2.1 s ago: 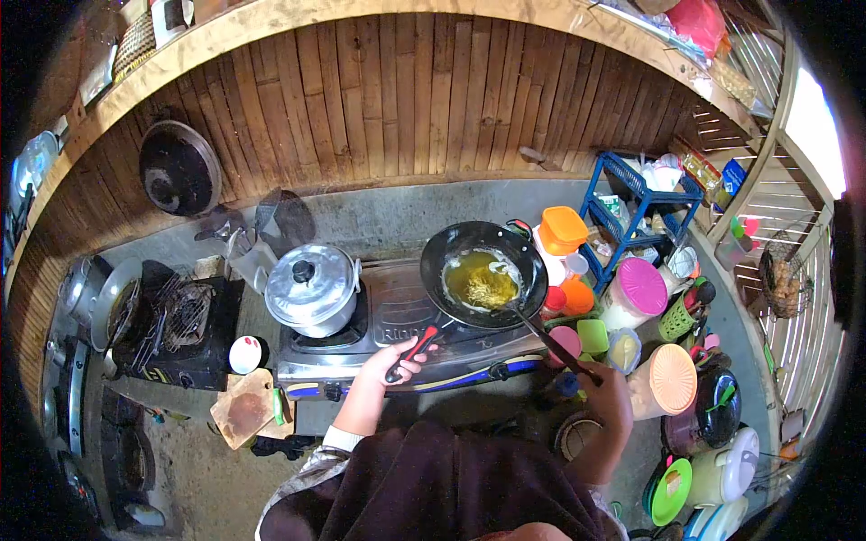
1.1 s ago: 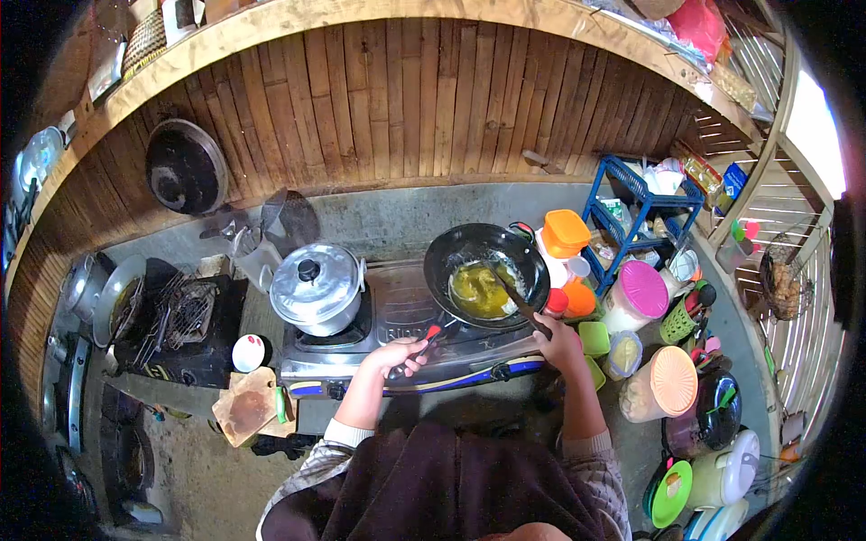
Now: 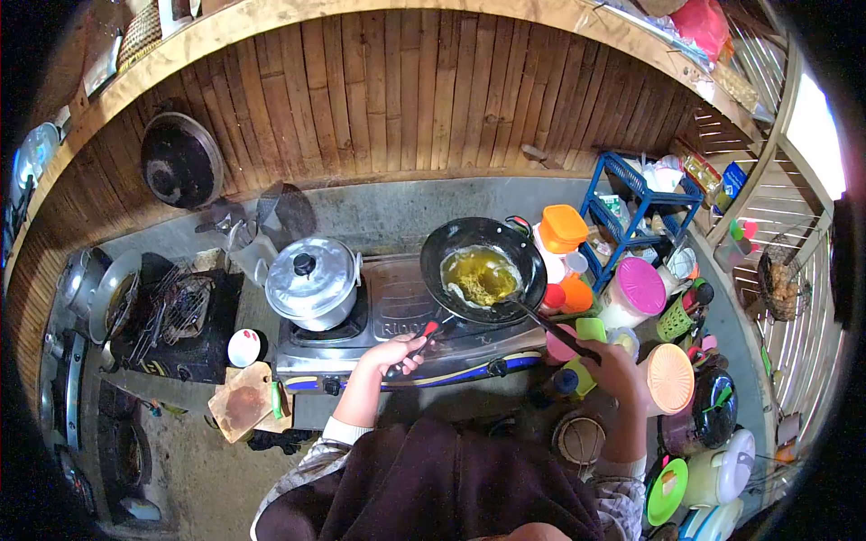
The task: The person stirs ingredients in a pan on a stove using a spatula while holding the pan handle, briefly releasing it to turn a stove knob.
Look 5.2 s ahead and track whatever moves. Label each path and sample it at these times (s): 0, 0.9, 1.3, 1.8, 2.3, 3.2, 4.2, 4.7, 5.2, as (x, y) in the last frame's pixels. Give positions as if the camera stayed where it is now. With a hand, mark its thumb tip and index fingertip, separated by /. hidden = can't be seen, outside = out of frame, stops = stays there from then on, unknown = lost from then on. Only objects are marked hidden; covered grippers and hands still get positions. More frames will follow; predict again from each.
metal spatula with dark handle: (548, 325) (511, 280) (525, 294) (546, 320) (558, 328) (510, 291) (546, 317) (563, 326) (530, 313)
right hand: (584, 359)/(584, 339) (523, 304)/(525, 286) (546, 320)/(547, 303) (577, 350)/(575, 333) (598, 365)/(597, 343) (527, 315)/(530, 296) (575, 349)/(575, 329) (598, 356)/(598, 337) (564, 340)/(562, 325)

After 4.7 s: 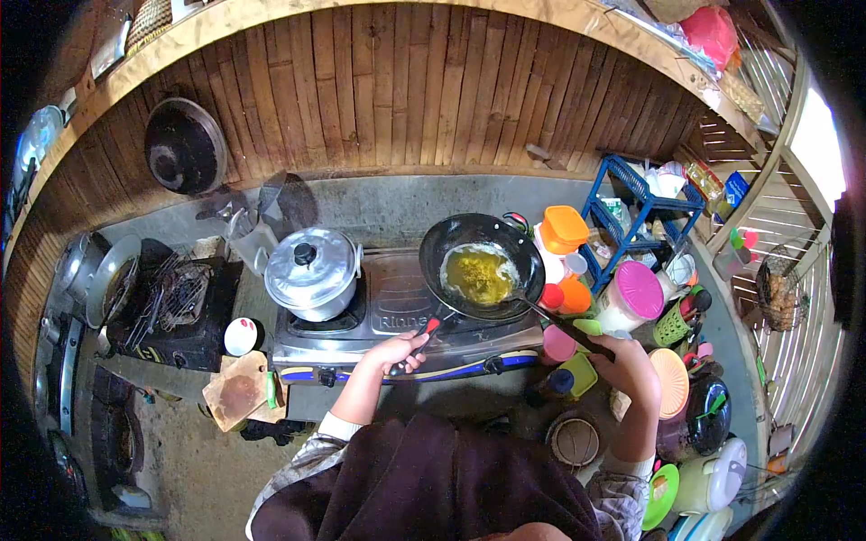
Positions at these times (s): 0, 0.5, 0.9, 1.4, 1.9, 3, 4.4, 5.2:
metal spatula with dark handle: (562, 325) (529, 311) (507, 285) (516, 276) (535, 298) (550, 320) (534, 310) (514, 284)
right hand: (595, 356)/(596, 337) (562, 339)/(561, 324) (534, 320)/(536, 303) (529, 301)/(532, 284) (550, 321)/(551, 305) (585, 344)/(581, 328) (564, 335)/(563, 323) (531, 314)/(539, 292)

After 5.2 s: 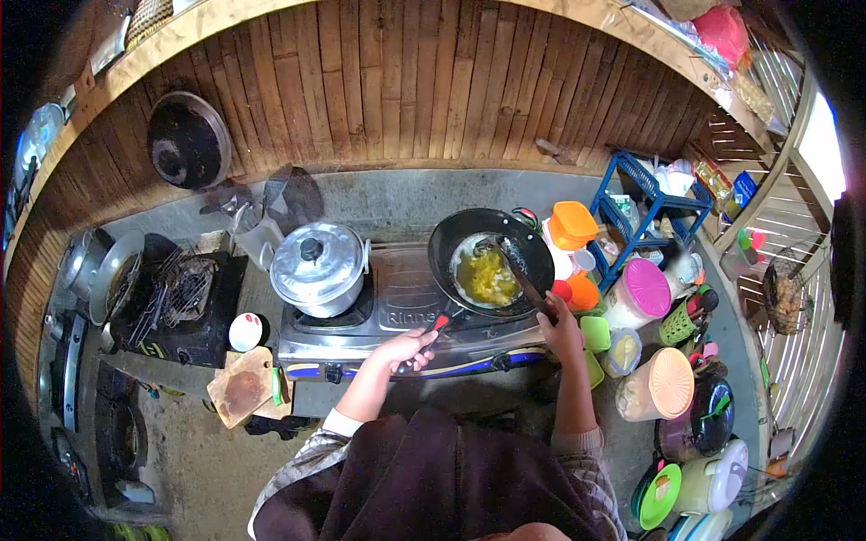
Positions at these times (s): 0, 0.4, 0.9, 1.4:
metal spatula with dark handle: (524, 281) (531, 297) (559, 333) (567, 341)
right hand: (541, 312)/(549, 290) (557, 333)/(561, 322) (595, 365)/(595, 354) (603, 375)/(605, 363)

